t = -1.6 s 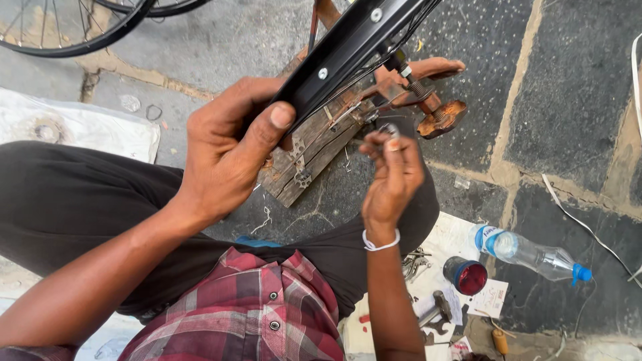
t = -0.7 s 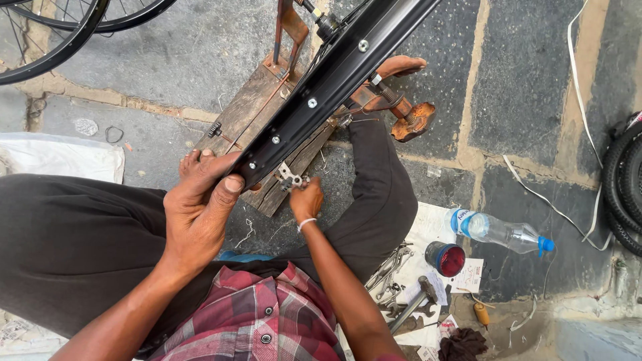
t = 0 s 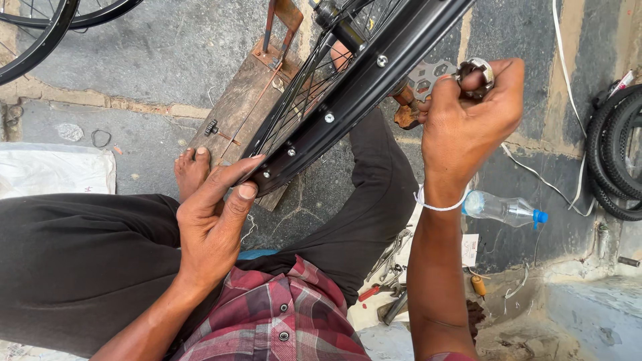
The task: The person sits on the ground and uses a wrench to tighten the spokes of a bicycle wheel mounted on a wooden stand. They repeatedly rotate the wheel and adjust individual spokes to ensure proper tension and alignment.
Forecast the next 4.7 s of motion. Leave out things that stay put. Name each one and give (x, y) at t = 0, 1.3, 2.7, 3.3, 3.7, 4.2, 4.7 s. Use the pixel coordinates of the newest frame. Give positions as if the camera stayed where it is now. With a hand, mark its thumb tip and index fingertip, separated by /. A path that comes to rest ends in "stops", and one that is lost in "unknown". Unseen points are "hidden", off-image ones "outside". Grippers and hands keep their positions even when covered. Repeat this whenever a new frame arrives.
black spoked bicycle wheel: (353, 85) (352, 76) (353, 76) (354, 74) (358, 77) (355, 60) (323, 86)
round metal spoke key: (475, 78) (518, 25) outside (475, 30) (494, 20) (514, 10) (379, 184)
flat multi-hole wrench: (429, 78) (448, 47) (481, 16) (434, 55) (447, 43) (458, 32) (351, 196)
left hand: (254, 188)/(256, 159) (253, 189)/(254, 159) (252, 191)/(255, 161) (255, 189)/(256, 161) (257, 194)/(261, 165) (262, 177)/(263, 145) (337, 48)/(319, 35)
right hand: (449, 72)/(470, 81) (502, 30)/(515, 36) outside (471, 31)/(485, 38) outside/(454, 0) (500, 17)/(517, 10) (367, 178)/(378, 185)

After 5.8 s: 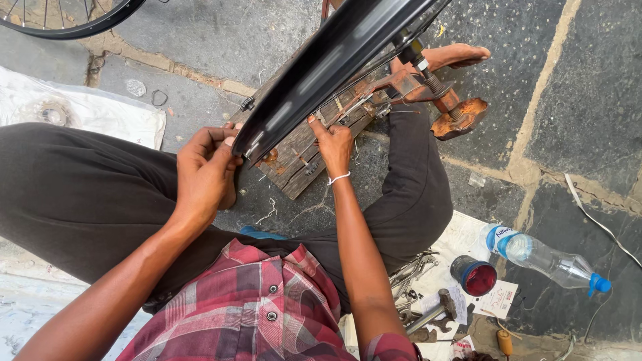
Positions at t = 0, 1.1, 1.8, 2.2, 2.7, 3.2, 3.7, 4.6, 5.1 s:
black spoked bicycle wheel: (336, 62) (341, 66) (361, 35) (329, 61) (352, 47) (448, 6) outside outside (322, 60)
round metal spoke key: hidden hidden hidden hidden (294, 150) (332, 96) (364, 87) (438, 66) hidden
flat multi-hole wrench: (319, 116) (319, 121) (319, 117) (318, 115) (334, 136) (334, 136) (334, 136) (334, 136) (311, 124)
left hand: (234, 141)/(238, 136) (271, 165)/(260, 138) (332, 85)/(325, 19) (268, 152)/(261, 138) (272, 189)/(242, 123) (311, 142)/(287, 48) (319, 130)/(305, 65) (370, 94)/outside (162, 104)/(183, 109)
right hand: (311, 119)/(326, 143) (310, 121)/(323, 147) (327, 113)/(326, 122) (309, 115)/(322, 142) (293, 168)/(307, 147) (319, 93)/(315, 63) (324, 111)/(311, 41) (407, 100)/(429, 76) (306, 128)/(319, 152)

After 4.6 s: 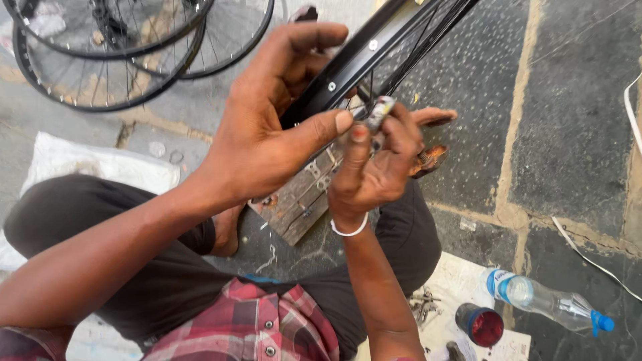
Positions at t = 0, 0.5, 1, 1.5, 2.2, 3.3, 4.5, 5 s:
black spoked bicycle wheel: (376, 55) (314, 122) (313, 128) (314, 129) (316, 111) (333, 113) (370, 79) (322, 105)
round metal spoke key: (378, 113) hidden hidden hidden hidden (301, 166) hidden (372, 145)
left hand: (324, 130)/(313, 62) (190, 158)/(205, 163) (258, 213)/(251, 196) (268, 204)/(263, 197) (322, 125)/(301, 96) (275, 208)/(262, 160) (314, 162)/(309, 112) (225, 145)/(241, 143)
right hand: (360, 137)/(376, 121) (309, 179)/(321, 200) (305, 176)/(319, 199) (305, 177)/(319, 200) (306, 175)/(319, 196) (283, 186)/(286, 170) (293, 153)/(316, 128) (363, 158)/(369, 152)

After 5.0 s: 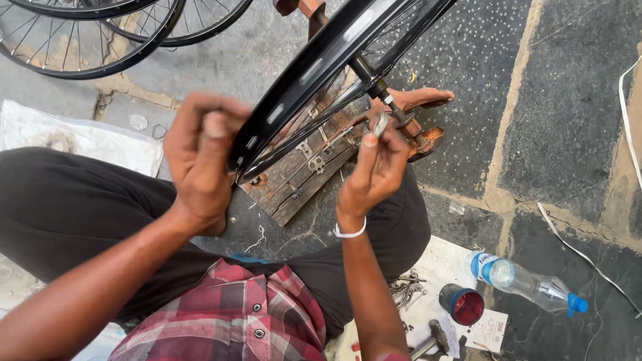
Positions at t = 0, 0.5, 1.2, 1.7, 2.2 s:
black spoked bicycle wheel: (336, 75) (349, 73) (393, 86) stops
round metal spoke key: (380, 124) (345, 191) (345, 191) (296, 187) (274, 188)
left hand: (222, 115)/(240, 113) (284, 112)/(283, 112) (298, 139)/(275, 141) stops
right hand: (369, 138)/(376, 131) (343, 199)/(341, 196) (341, 195)/(342, 191) (291, 195)/(294, 188) (256, 186)/(279, 188)

